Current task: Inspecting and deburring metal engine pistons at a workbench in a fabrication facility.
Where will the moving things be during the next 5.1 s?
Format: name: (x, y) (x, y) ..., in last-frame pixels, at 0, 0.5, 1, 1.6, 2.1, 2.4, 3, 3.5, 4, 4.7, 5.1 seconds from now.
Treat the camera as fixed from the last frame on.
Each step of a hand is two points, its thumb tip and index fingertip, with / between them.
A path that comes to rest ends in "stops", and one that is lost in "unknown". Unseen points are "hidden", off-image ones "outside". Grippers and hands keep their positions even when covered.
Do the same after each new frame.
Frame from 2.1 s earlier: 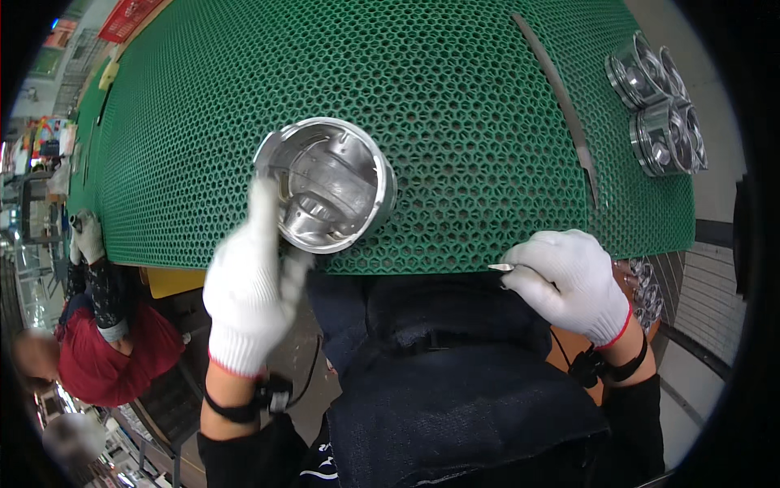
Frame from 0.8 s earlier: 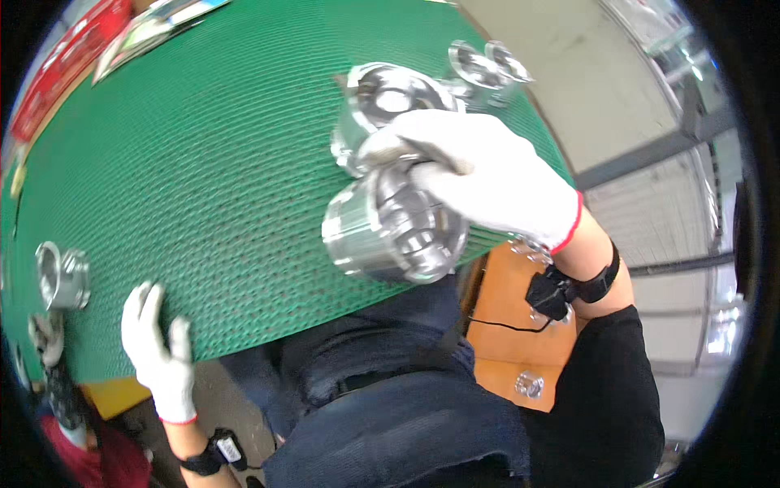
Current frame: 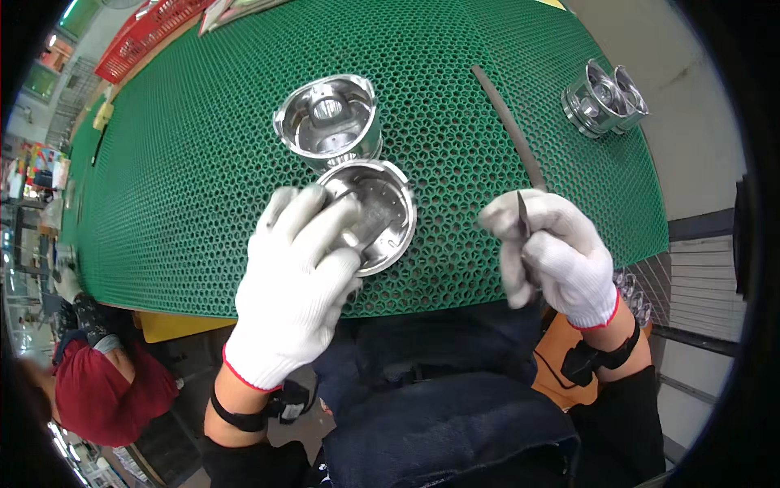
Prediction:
shiny metal piston: (363, 217) (357, 240) (357, 284) (333, 269) (379, 244) (374, 274) (421, 258) (408, 233) (339, 243) (450, 279) (455, 254)
small pointed deburring scraper: (525, 232) (456, 224) (434, 322) (518, 270) (439, 260) (446, 258) (461, 253) (437, 289) (470, 314) (475, 290) (446, 289)
left hand: (347, 290)/(344, 255) (343, 231)/(339, 216) (386, 354)/(387, 328) (351, 326)/(314, 290) (403, 308)/(397, 285) (303, 279)/(284, 225) (392, 247)/(434, 203) (389, 200)/(416, 175) (374, 323)/(245, 216) (409, 263)/(439, 224) (412, 234)/(437, 197)
right hand: (528, 253)/(497, 231) (455, 231)/(427, 215) (456, 329)/(425, 323) (524, 283)/(478, 244) (481, 266)/(454, 243) (533, 284)/(507, 262) (474, 270)/(459, 245) (485, 285)/(462, 269) (478, 320)/(454, 303) (483, 298)/(474, 303) (460, 295)/(477, 289)

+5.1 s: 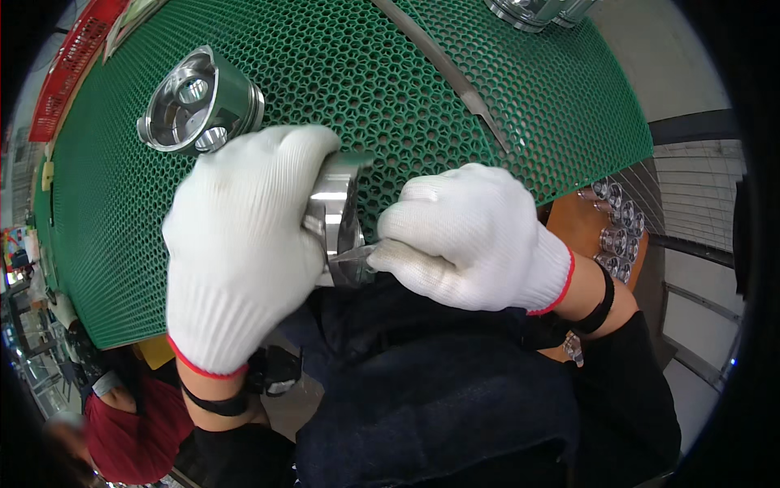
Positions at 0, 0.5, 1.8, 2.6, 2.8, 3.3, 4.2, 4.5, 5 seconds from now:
shiny metal piston: (323, 220) (204, 248) (59, 250) (59, 250) (59, 250) hidden hidden hidden hidden
shiny metal piston: (201, 102) (201, 102) (201, 220) (227, 281) (196, 248) (210, 207) (295, 232) (294, 197) (219, 207)
small pointed deburring scraper: (363, 253) (424, 208) (412, 178) (380, 231) (392, 251) (379, 239) (357, 218) (384, 221) (427, 226)
left hand: (306, 197)/(322, 145) (231, 233)/(151, 168) (207, 235)/(189, 221) (295, 336)/(234, 317) (319, 344)/(261, 305) (267, 259)/(238, 236) (286, 221)/(291, 158) (286, 165)/(295, 122) (219, 204)/(151, 157)
right hand: (380, 258)/(407, 243) (425, 223)/(441, 216) (430, 196)/(379, 162) (394, 247)/(366, 234) (426, 251)/(382, 234) (350, 186)/(299, 177) (379, 238)/(351, 212) (375, 230)/(346, 218) (435, 247)/(405, 231)

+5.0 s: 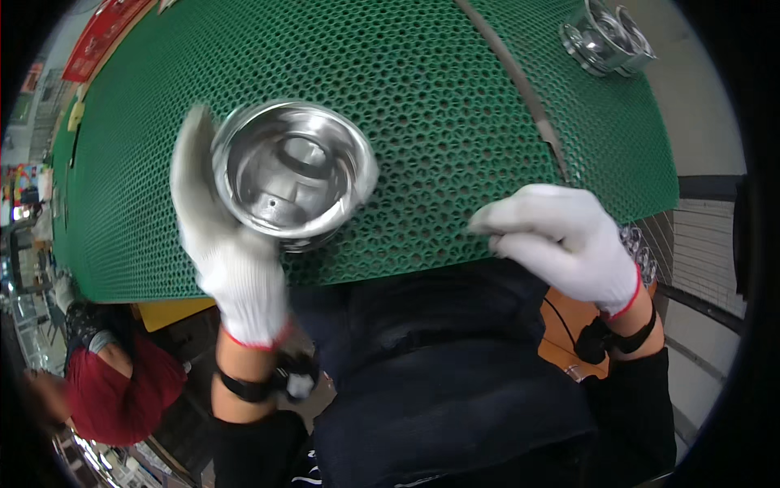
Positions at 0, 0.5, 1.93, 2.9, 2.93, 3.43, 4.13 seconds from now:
shiny metal piston: (294, 172) (300, 230) (302, 228) (503, 188) (491, 184) (187, 184) (60, 238)
shiny metal piston: (595, 40) (595, 40) (595, 40) (595, 40) (595, 40) (595, 40) (580, 34)
shiny metal piston: (634, 43) (634, 43) (634, 43) (634, 43) (634, 43) (634, 43) (617, 20)
small pointed deburring scraper: (494, 232) hidden hidden (436, 254) (436, 253) (552, 151) (638, 89)
long flat metal file: (523, 83) (520, 82) (356, 83) (522, 64) stops
left hand: (292, 168)/(223, 102) (285, 258)/(235, 194) (318, 203)/(307, 159) (382, 146)/(403, 116) (380, 143)/(400, 118) (146, 184)/(134, 151) (173, 242)/(137, 219)
right hand: (497, 253)/(473, 233) (533, 128)/(543, 99) (478, 154)/(427, 97) (451, 254)/(478, 240) (455, 254)/(482, 239) (562, 165)/(561, 154) (607, 31)/(592, 4)

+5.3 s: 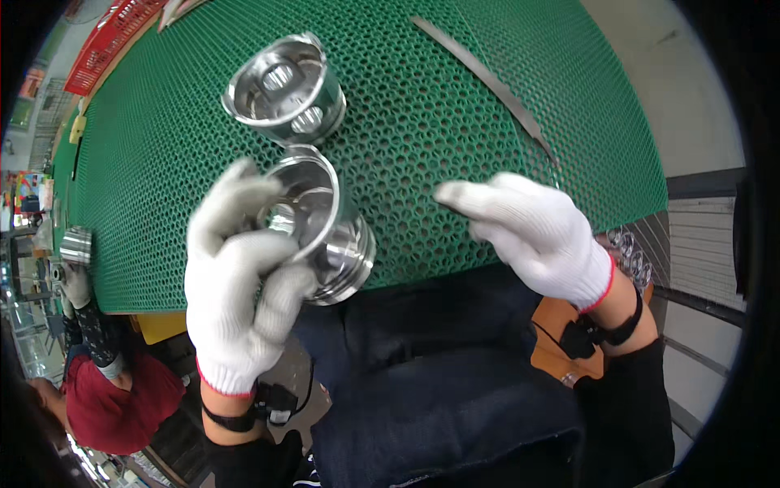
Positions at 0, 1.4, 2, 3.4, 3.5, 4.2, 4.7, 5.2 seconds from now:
shiny metal piston: (314, 227) (329, 226) (340, 218) (390, 205) (387, 213) (343, 244) (419, 238) (397, 202)
small pointed deburring scraper: (457, 210) (507, 256) hidden (435, 267) (428, 276) (509, 275) (444, 230) (436, 267)
left hand: (320, 267)/(296, 237) (357, 318)/(316, 270) (368, 279)/(362, 257) (386, 167)/(399, 146) (378, 181)/(392, 149) (311, 254)/(271, 190) (383, 221)/(424, 177) (390, 161)/(408, 135)
right hand: (474, 227)/(433, 197) (531, 228)/(481, 214) (442, 234)/(422, 214) (474, 266)/(462, 254) (478, 273)/(465, 264) (498, 277)/(467, 282) (452, 245)/(461, 250) (452, 266)/(480, 256)

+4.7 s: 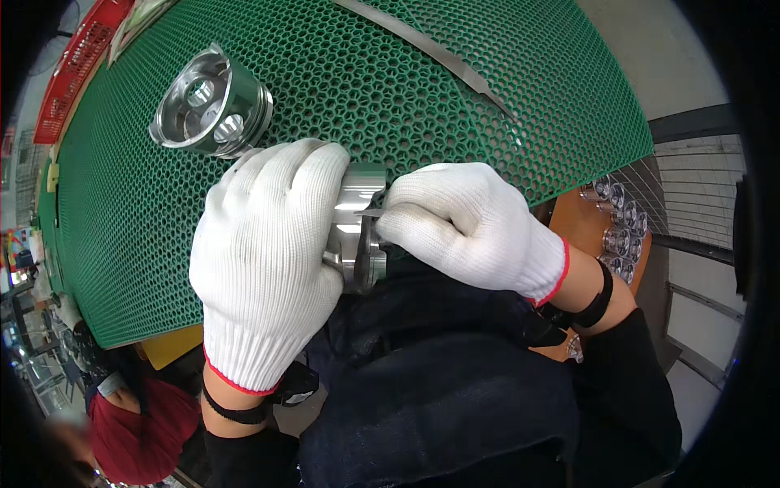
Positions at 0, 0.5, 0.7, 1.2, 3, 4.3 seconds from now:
shiny metal piston: (341, 228) (322, 192) (300, 201) (210, 242) (210, 242) hidden
shiny metal piston: (213, 104) (213, 104) (213, 104) (213, 104) (242, 268) (248, 235)
small pointed deburring scraper: (375, 213) (381, 253) (407, 275) (425, 172) (336, 286) (349, 255)
left hand: (308, 216)/(333, 161) (308, 151)/(326, 118) (291, 176)/(277, 98) (265, 368)/(231, 310) (308, 325)/(284, 303) (319, 297)/(291, 273)
right hand: (383, 229)/(402, 231) (398, 250)/(431, 233) (421, 265)/(448, 248) (427, 177)/(431, 170) (351, 287)/(335, 288) (362, 258)/(350, 260)

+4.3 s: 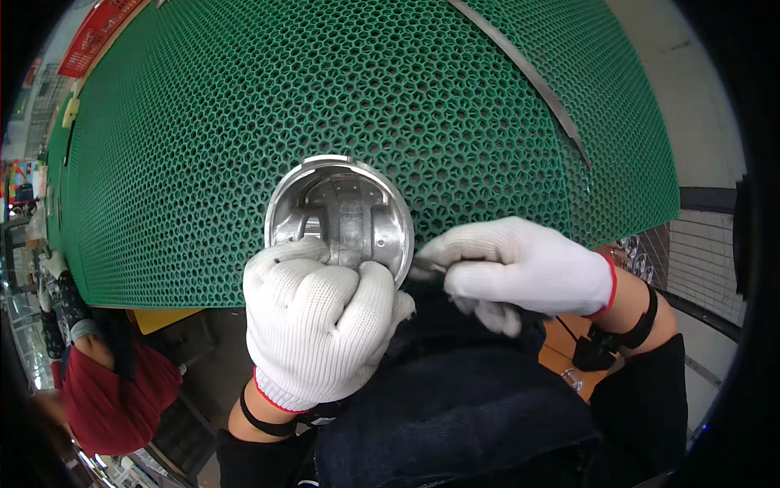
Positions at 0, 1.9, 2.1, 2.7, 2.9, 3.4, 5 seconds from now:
shiny metal piston: (340, 226) (307, 222) (355, 231) (441, 244) (427, 220) (360, 189) hidden
small pointed deburring scraper: (431, 266) (500, 284) (489, 305) (475, 219) (446, 254) hidden (553, 82)
left hand: (402, 307)/(382, 278) (218, 218)/(256, 180) (322, 277)/(247, 193) (413, 224)/(459, 169) (423, 191)/(442, 143) (361, 171)/(357, 96) unknown
right hand: (451, 273)/(426, 270) (508, 284)/(512, 276) (485, 312)/(478, 329) (489, 240)/(484, 248) (467, 260)/(483, 253) (519, 169)/(520, 146) (542, 400)/(546, 394)

